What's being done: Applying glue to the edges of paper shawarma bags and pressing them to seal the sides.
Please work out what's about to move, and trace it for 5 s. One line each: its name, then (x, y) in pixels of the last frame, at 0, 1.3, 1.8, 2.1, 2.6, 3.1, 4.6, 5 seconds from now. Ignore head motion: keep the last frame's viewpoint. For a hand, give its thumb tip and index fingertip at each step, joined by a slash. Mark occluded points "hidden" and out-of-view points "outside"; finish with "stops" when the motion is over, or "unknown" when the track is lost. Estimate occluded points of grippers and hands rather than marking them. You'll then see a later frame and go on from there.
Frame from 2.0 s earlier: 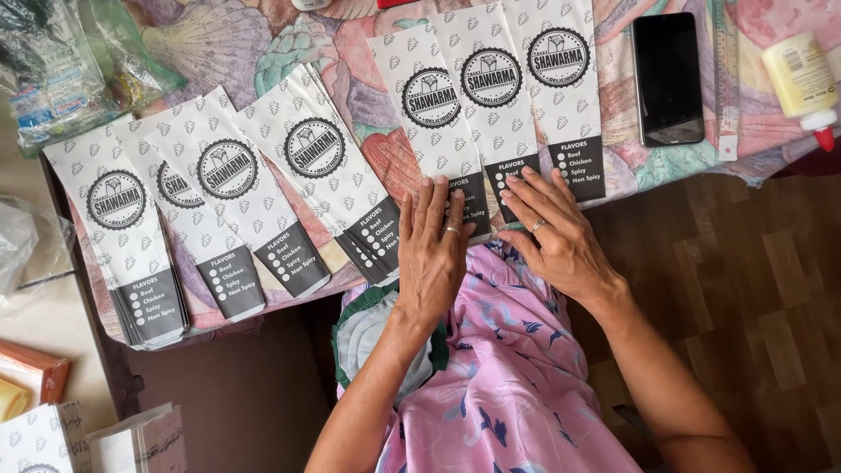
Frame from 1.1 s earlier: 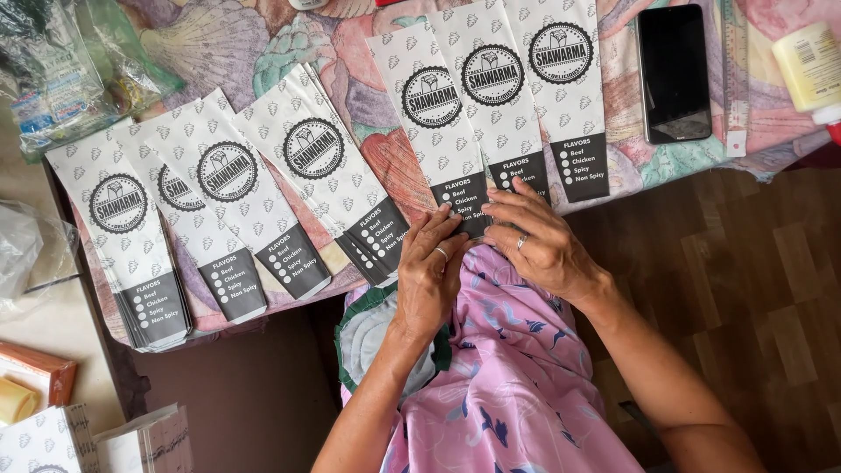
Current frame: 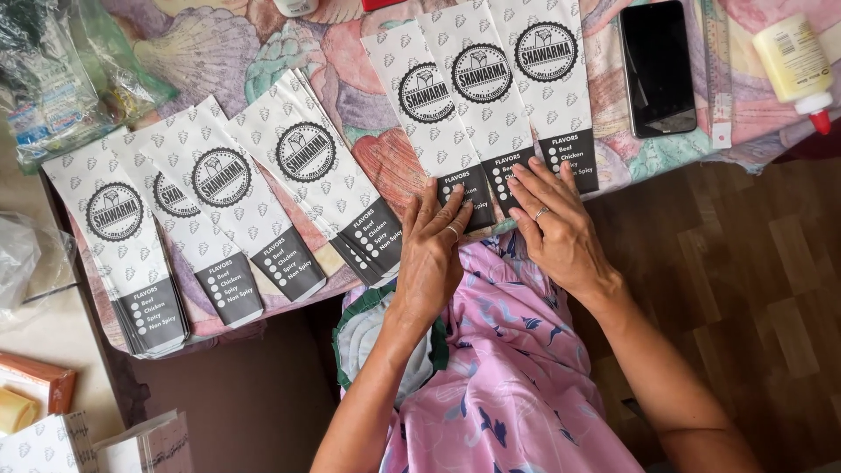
white and black shawarma paper bag: (323, 176) (347, 172) (378, 149) (386, 142) (390, 145) stops
white and black shawarma paper bag: hidden hidden (328, 178) (332, 176) (330, 181) (292, 188) stops
left hand: (456, 236)/(473, 203) (384, 239)/(374, 205) (360, 248)/(344, 216) (351, 248)/(332, 224) (397, 276)/(390, 233) (407, 295)/(376, 252) (427, 243)/(422, 252) (423, 249)/(420, 249)
right hand: (511, 209)/(508, 178) (441, 250)/(436, 218) (414, 272)/(409, 230) (427, 256)/(420, 217) (432, 257)/(424, 232) (438, 251)/(433, 234) (439, 236)/(448, 237) (449, 234)/(439, 227)

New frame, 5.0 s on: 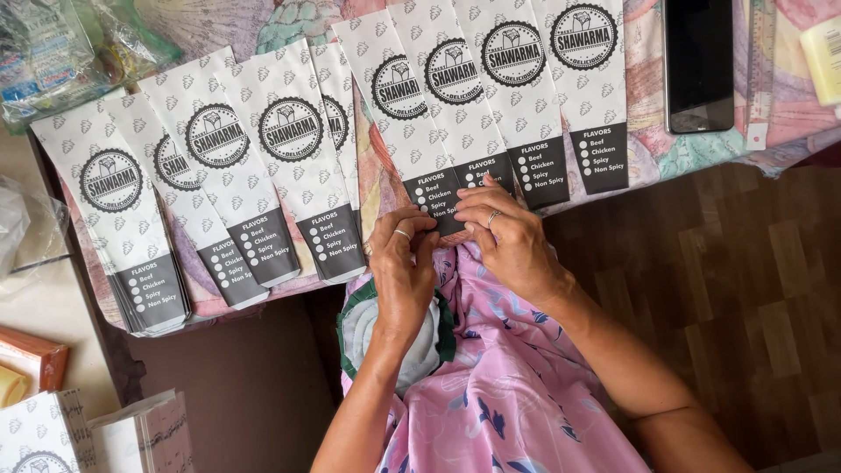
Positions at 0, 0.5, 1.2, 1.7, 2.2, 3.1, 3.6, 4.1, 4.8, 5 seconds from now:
white and black shawarma paper bag: (301, 160) (301, 160) (301, 160) (301, 160) (288, 159) (190, 169) (202, 118) (360, 132) (367, 128) (368, 126)
white and black shawarma paper bag: (230, 167) (230, 167) (230, 167) (230, 167) (230, 167) (224, 144) (207, 191) stops
left hand: (436, 231)/(434, 232) (430, 231)/(440, 222) (462, 221)/(456, 197) (460, 222)/(454, 198) (352, 221)/(306, 202) (247, 225)/(218, 209) (235, 212)/(222, 198) (395, 208)/(377, 178) (410, 204)/(385, 177) (395, 220)/(382, 199)
right hand: (465, 218)/(455, 210) (502, 196)/(482, 191) (486, 216)/(480, 195) (482, 213)/(477, 192) (431, 236)/(426, 207) (442, 235)/(436, 207) stops

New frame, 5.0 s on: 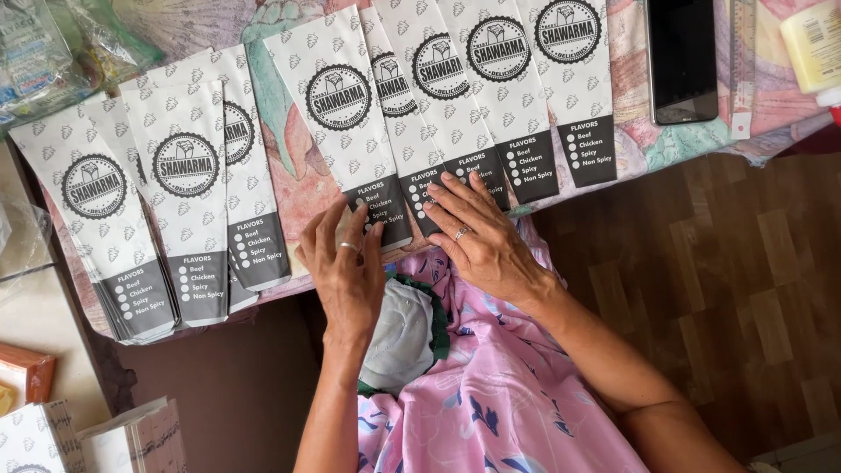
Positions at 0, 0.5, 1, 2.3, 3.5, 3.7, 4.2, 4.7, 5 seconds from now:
white and black shawarma paper bag: (189, 197) (189, 197) (189, 197) (189, 197) (194, 197) (196, 196) (179, 192) (216, 185) (223, 184)
left hand: (380, 222)/(366, 201) (384, 245)/(379, 226) (390, 253)/(385, 241) (386, 246)/(383, 242) (255, 237)/(225, 230) (275, 225)/(223, 222) (245, 214)/(196, 209) (257, 209)/(224, 200) (252, 203)/(208, 197)
right hand: (428, 233)/(421, 205) (428, 235)/(421, 207) (400, 249)/(398, 238) (406, 236)/(408, 237) (403, 233)/(396, 231) stops

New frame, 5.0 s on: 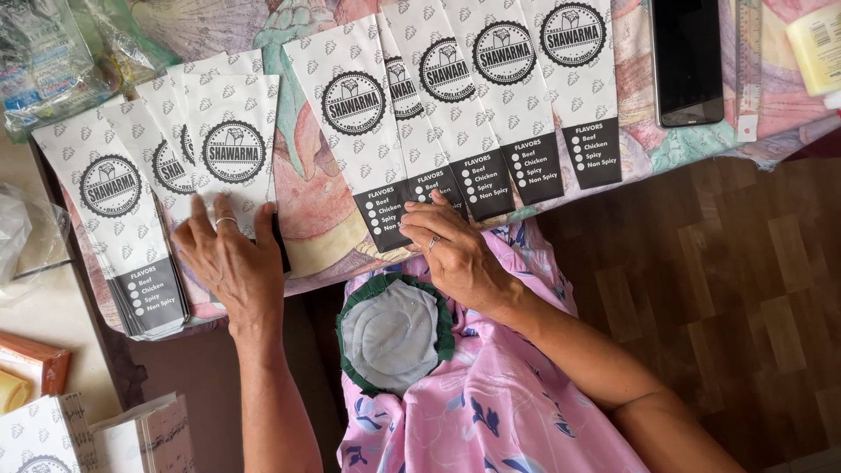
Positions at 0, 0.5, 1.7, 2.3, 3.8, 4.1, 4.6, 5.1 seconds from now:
white and black shawarma paper bag: (233, 184) (236, 182) (313, 161) (323, 147) (328, 148) stops
left hand: (261, 202)/(218, 196) (270, 201)/(220, 195) (320, 198)/(287, 164) (329, 183)/(295, 161) (353, 261)/(350, 262) (348, 256)/(345, 256) (291, 249)/(243, 237) (274, 244)/(201, 224)
right hand: (411, 233)/(400, 230) (412, 234)/(400, 231) (410, 237)/(388, 226) (408, 238)/(388, 225) (361, 257)/(369, 257) (363, 251)/(371, 255) (367, 254)/(361, 252) (374, 248)/(369, 247)

